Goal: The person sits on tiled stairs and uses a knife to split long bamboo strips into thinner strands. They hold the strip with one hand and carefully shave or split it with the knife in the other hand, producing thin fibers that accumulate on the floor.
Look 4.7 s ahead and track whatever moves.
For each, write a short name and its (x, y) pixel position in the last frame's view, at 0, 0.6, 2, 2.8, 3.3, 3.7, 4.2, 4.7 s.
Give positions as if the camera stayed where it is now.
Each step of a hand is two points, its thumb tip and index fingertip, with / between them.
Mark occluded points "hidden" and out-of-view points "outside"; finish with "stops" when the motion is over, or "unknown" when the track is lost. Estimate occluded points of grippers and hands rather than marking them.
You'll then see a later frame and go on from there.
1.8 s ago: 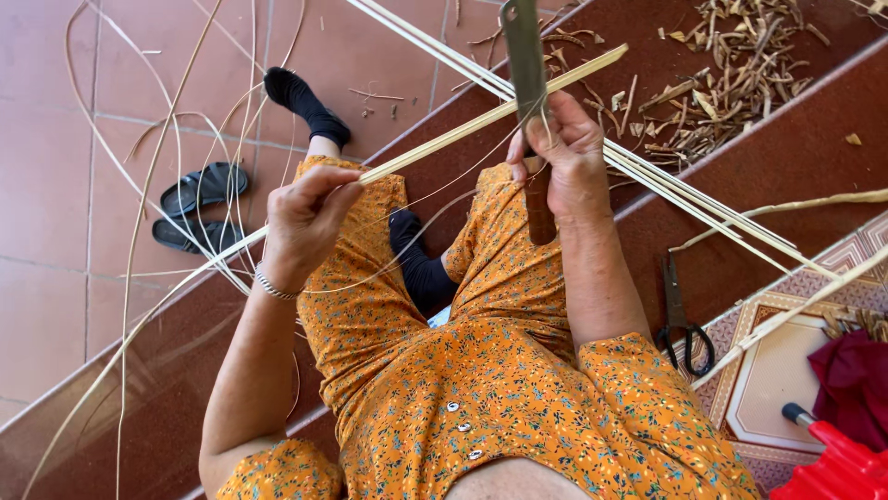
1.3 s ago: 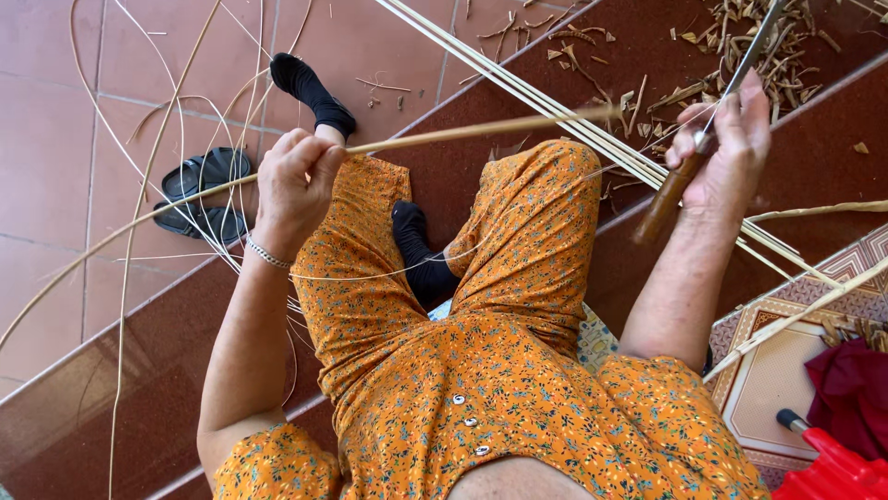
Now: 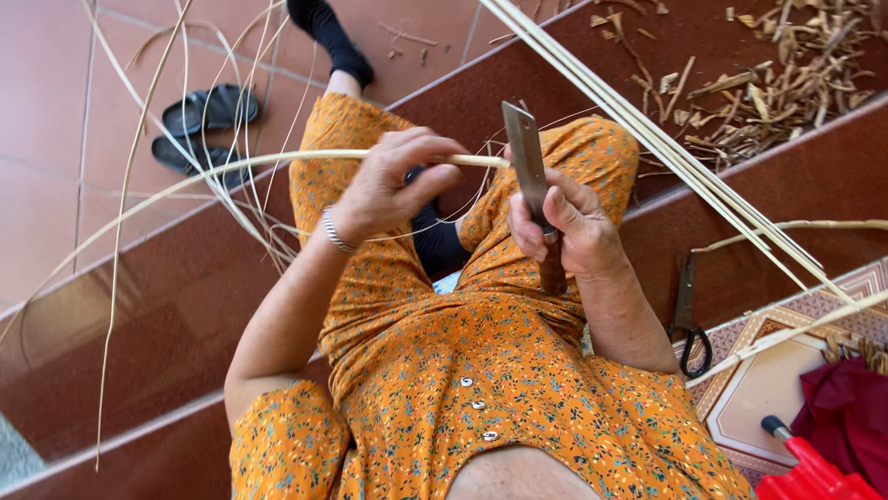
wooden-handled knife: (534, 192) (527, 224) (517, 235) (526, 249) (519, 246) (517, 234) (516, 237) (527, 246)
long bamboo strip: (236, 165) (246, 165) (247, 182) (252, 184) (253, 190) (254, 209) (248, 188) (265, 202)
left hand: (449, 176)/(451, 160) (478, 201)/(473, 189) (478, 219)/(474, 213) (485, 236)/(490, 220) (483, 238)/(490, 224) (482, 232)/(487, 219) (469, 237)/(465, 231) (483, 244)/(466, 243)
right hand: (559, 196)/(511, 157) (554, 224)/(494, 187) (544, 245)/(492, 204) (552, 256)/(491, 218) (548, 255)/(489, 221) (543, 230)/(489, 211) (542, 239)/(477, 214) (552, 255)/(487, 223)

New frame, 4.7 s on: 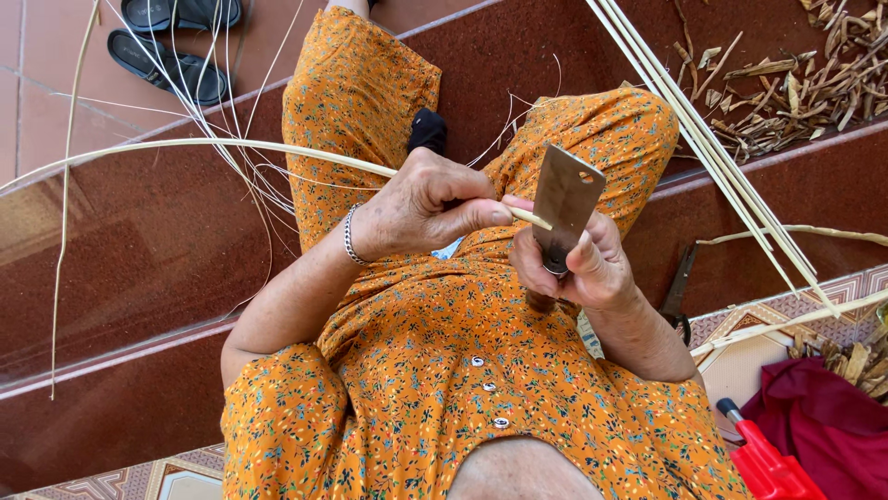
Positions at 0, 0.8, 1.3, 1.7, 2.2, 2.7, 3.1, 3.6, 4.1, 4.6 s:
wooden-handled knife: (559, 229) (574, 209) (565, 205) (571, 192) (556, 183) (538, 171) (548, 141) (582, 110) (501, 193) (520, 101)
long bamboo strip: (257, 144) (267, 174) (264, 189) (274, 206) (274, 180) (270, 171) (257, 165) (247, 153) (248, 148) (348, 125)
left hand: (507, 221)/(485, 216) (517, 216)/(492, 220) (517, 215)/(479, 226) (533, 210)/(510, 208) (535, 200)/(581, 186) (540, 203)/(533, 184) (450, 229)/(438, 228) outside/(60, 217) (533, 150)/(510, 127) (602, 83)/(583, 55)
right hand: (589, 244)/(514, 197) (608, 228)/(524, 200) (610, 213)/(523, 197) (612, 196)/(528, 187) (600, 183)/(542, 218) (578, 160)/(529, 178) (586, 124)/(537, 150) (620, 84)/(562, 100) (521, 128)/(468, 99) (552, 80)/(512, 91)

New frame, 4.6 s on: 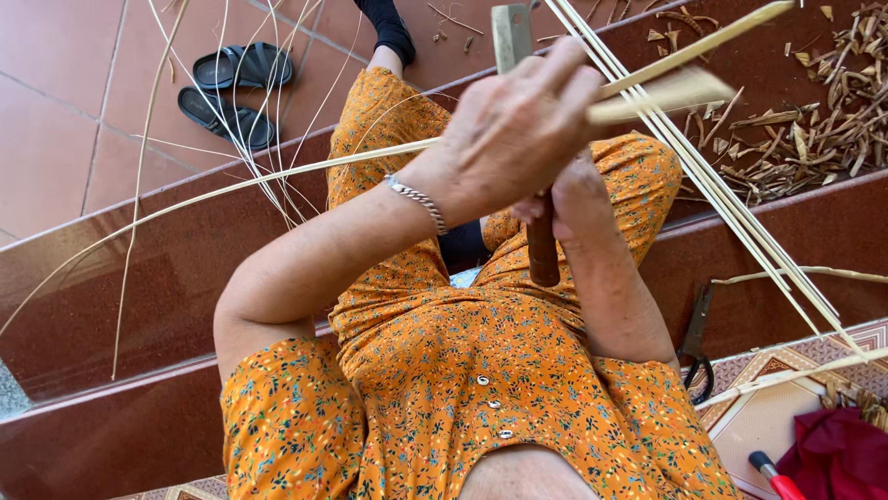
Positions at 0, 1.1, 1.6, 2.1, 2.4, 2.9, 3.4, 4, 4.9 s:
wooden-handled knife: (527, 139) (692, 109) (632, 99) (484, 196) (489, 152) (600, 109) (721, 87) (448, 157) (558, 109)
long bamboo strip: (375, 154) (374, 142) (429, 141) (514, 100) (503, 106) (416, 123) (403, 118) (466, 120) (422, 119)
left hand: (596, 121)/(578, 97) outside/(1, 144) outside/(7, 93) (560, 113)/(525, 28) (492, 54)/(479, 50) (65, 90)/(133, 96) outside (175, 42)/(231, 48) (183, 41)/(231, 58)
right hand: (555, 121)/(520, 131) (728, 85)/(674, 93) (665, 81)/(590, 73) (471, 135)/(458, 155) (491, 109)/(475, 132) (632, 76)/(574, 96) (771, 59)/(704, 75) (462, 125)/(421, 133) (584, 77)/(535, 94)

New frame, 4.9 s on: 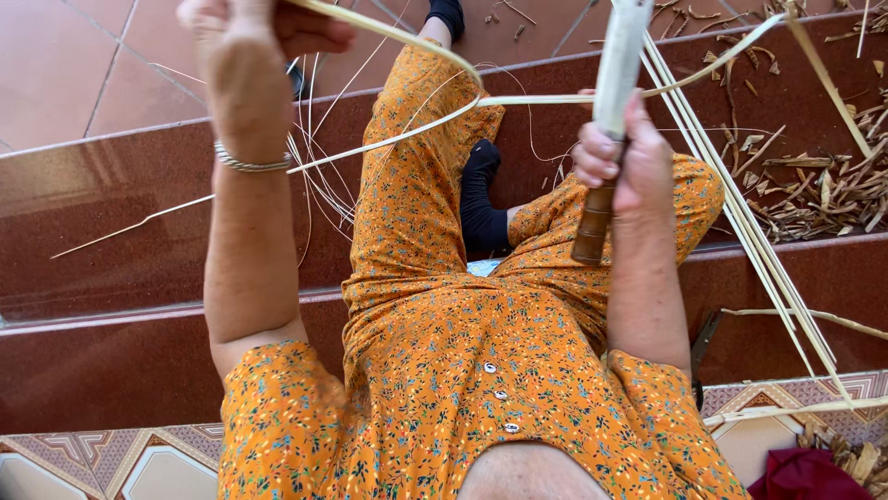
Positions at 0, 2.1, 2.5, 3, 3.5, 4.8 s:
wooden-handled knife: (610, 118) (484, 125) (488, 138) (480, 165) (470, 176) (451, 165)
long bamboo strip: (477, 101) (504, 113) (461, 129) (446, 151) (446, 172) (362, 234)
right hand: (645, 92)/(591, 98) (511, 107)/(465, 115) (512, 112)/(455, 124) (498, 137)/(432, 150) (495, 166)/(435, 174) (494, 168)/(429, 185)

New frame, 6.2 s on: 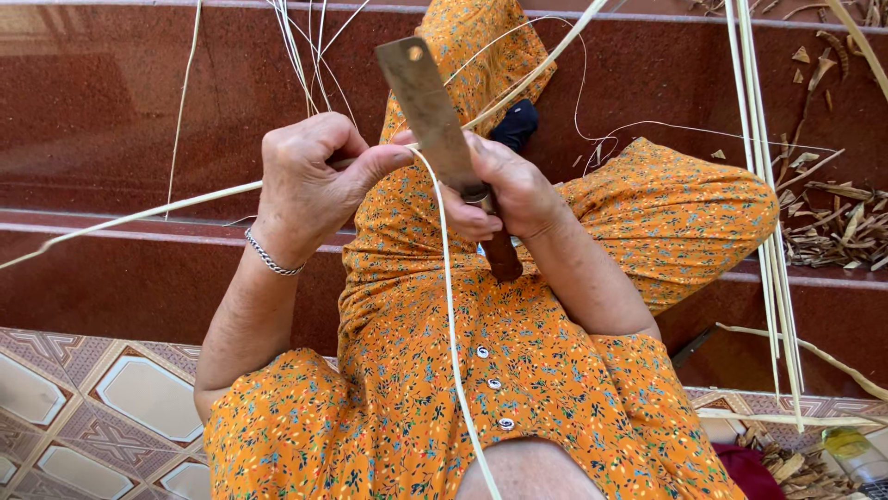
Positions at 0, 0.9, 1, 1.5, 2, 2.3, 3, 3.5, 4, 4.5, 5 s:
wooden-handled knife: (447, 153) (456, 128) (465, 110) (494, 48) (513, 5) (516, 11) (423, 161) (426, 206) (429, 261) (480, 105) (387, 184)
long bamboo strip: (416, 149) (428, 128) (430, 115) (379, 84) (360, 65) (384, 47) (460, 147) (268, 448) (358, 294) (326, 200) (360, 185)
left hand: (405, 154)/(352, 165) (301, 149)/(293, 151) (298, 141)/(293, 143) (361, 88)/(342, 96) (347, 68)/(321, 81) (347, 61)/(339, 72) (390, 152)/(369, 160) (287, 461)/(260, 398) (246, 277)/(210, 281) (315, 204)/(296, 205) (340, 185)/(324, 182)
right hand: (480, 143)/(401, 137) (491, 118)/(427, 118) (497, 104)/(435, 105) (516, 14)/(478, 25) outside outside (459, 158)/(396, 156) (395, 473)/(320, 441) (489, 283)/(405, 265) (509, 78)/(437, 81) (413, 175)/(365, 166)

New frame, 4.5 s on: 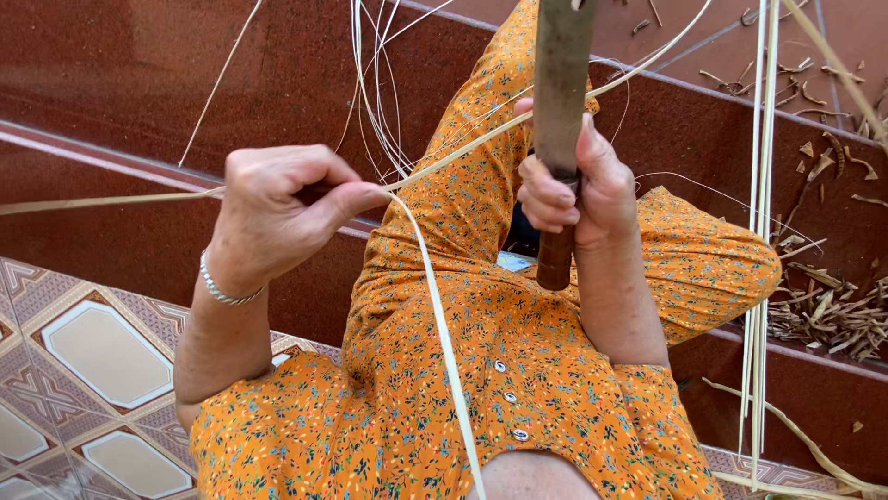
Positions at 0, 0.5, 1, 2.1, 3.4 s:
wooden-handled knife: (558, 139) (456, 190) (523, 134) (540, 118) (508, 78)
long bamboo strip: (388, 190) (425, 184) (443, 139) (440, 107) (434, 75)
left hand: (377, 192)/(356, 188) (402, 179)/(385, 173) (361, 126)/(355, 124) (432, 108)/(424, 109) (410, 76)/(400, 81)
right hand: (596, 122)/(520, 105) (491, 189)/(433, 167) (552, 123)/(487, 118) (563, 96)/(502, 83) (520, 42)/(488, 42)

